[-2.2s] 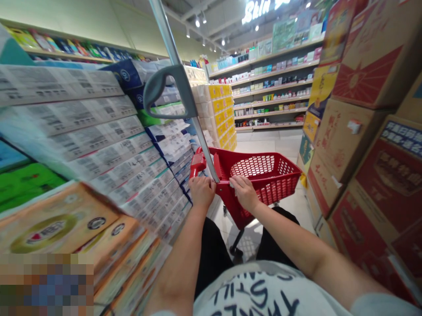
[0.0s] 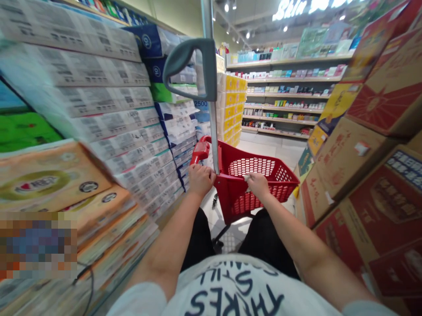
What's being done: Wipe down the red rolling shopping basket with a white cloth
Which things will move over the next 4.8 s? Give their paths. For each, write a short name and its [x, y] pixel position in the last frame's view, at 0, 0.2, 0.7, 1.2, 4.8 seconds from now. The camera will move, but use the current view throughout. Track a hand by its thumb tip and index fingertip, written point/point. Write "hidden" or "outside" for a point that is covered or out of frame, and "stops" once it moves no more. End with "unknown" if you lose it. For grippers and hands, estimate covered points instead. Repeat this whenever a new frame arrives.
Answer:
white cloth: [247, 179] [247, 184] [251, 178] [258, 185] [237, 173]
left hand: [213, 171]/[211, 176] [212, 172]/[212, 177] [213, 171]/[212, 176] [212, 172]/[212, 177] [230, 176]/[235, 167]
right hand: [248, 179]/[244, 179] [249, 181]/[245, 180] [252, 180]/[249, 179] [263, 183]/[259, 176] unknown

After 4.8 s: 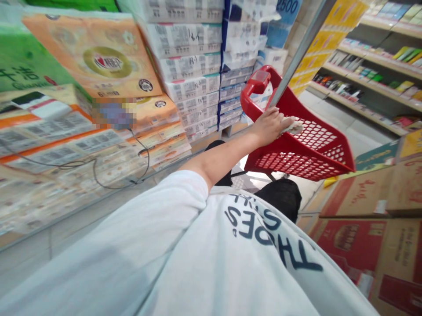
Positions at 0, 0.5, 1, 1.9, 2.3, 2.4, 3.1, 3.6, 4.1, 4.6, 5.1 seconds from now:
red rolling shopping basket: [293, 140] [294, 140] [286, 138] [300, 130] [306, 131] [301, 131] [297, 132] [295, 134] stops
white cloth: [294, 127] [294, 126] [287, 131] [294, 136] [289, 146] [276, 144] [276, 149] [277, 149] [289, 139] [297, 149] [288, 150]
left hand: [283, 127]/[294, 119] [282, 128]/[294, 119] [279, 129]/[289, 123] [290, 143]/[302, 117] [289, 130]/[313, 109] [287, 128]/[296, 120] [285, 131]/[277, 133] stops

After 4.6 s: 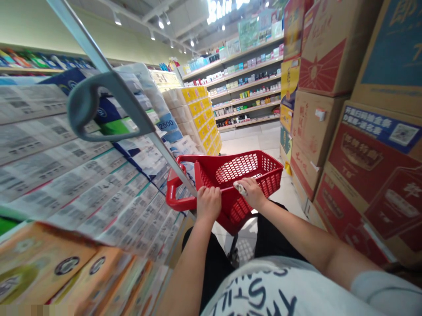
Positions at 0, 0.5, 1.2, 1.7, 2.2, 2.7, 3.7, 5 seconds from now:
white cloth: [240, 188] [236, 194] [239, 203] [241, 193] [241, 188] [247, 196] [240, 186] [226, 198]
left hand: [220, 191]/[219, 195] [220, 191]/[219, 195] [220, 191]/[219, 195] [220, 192]/[220, 195] [220, 192]/[220, 195] [221, 192]/[221, 196] [221, 191]/[220, 195] [215, 202]/[215, 188]
right hand: [240, 186]/[237, 183] [238, 193]/[232, 190] [239, 198]/[232, 199] [244, 194]/[237, 193] [246, 190]/[238, 187] [249, 192]/[244, 191] [242, 188]/[237, 187] [228, 208]/[221, 193]

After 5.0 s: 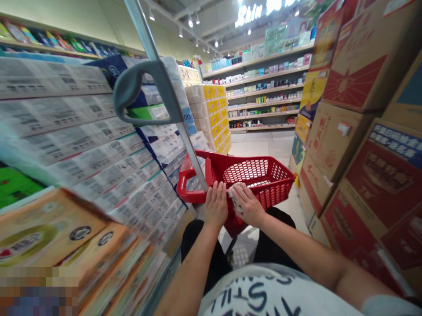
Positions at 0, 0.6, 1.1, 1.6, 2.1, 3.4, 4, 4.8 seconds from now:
white cloth: [235, 197] [229, 189] [230, 200] [229, 194] [233, 180] [229, 190] [229, 193] [228, 195]
right hand: [236, 206]/[231, 191] [233, 201]/[223, 198] [230, 201]/[222, 198] [231, 197]/[223, 191] [237, 185]/[229, 178] [235, 195]/[225, 191] [234, 198]/[224, 194] [233, 202]/[224, 201]

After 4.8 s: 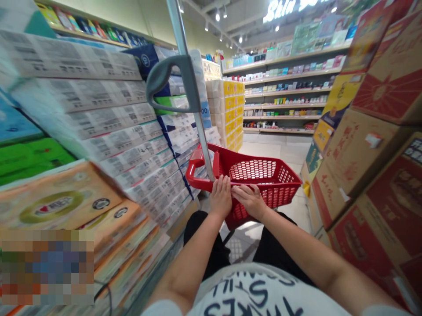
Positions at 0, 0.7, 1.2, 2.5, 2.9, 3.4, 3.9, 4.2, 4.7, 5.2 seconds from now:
red rolling shopping basket: [244, 183] [238, 181] [234, 179] [239, 177] stops
white cloth: [236, 190] [236, 190] [241, 182] [231, 187] [231, 187] [235, 185] [238, 190] [240, 190] [244, 191] [250, 189]
left hand: [229, 190]/[230, 178] [220, 184]/[221, 177] [216, 180]/[215, 176] [216, 188]/[221, 177] [218, 188]/[221, 177] [224, 192]/[230, 180] stops
right hand: [240, 198]/[231, 196] [239, 195]/[231, 191] [245, 185]/[237, 181] [235, 190]/[226, 184] [236, 191]/[227, 186] [240, 191]/[232, 182] [246, 193]/[237, 185] [247, 196]/[238, 190] [252, 197]/[244, 189] [253, 191]/[248, 183]

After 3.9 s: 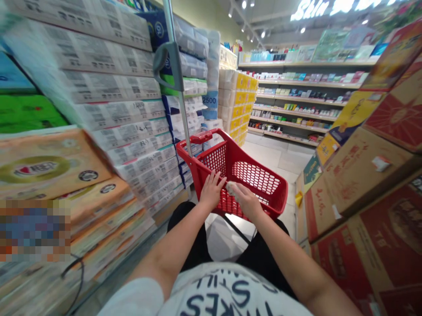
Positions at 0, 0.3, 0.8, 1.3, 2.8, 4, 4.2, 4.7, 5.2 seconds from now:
white cloth: [232, 189] [235, 189] [238, 191] [244, 190] [245, 198] [252, 196] [249, 195] [244, 191] [239, 192]
right hand: [239, 194]/[232, 184] [240, 197]/[232, 189] [245, 198]/[238, 189] [247, 193]/[244, 184] [250, 205]/[242, 201] [258, 200]/[251, 191] [251, 210]/[246, 197] [252, 204]/[242, 196] [245, 204]/[235, 197]

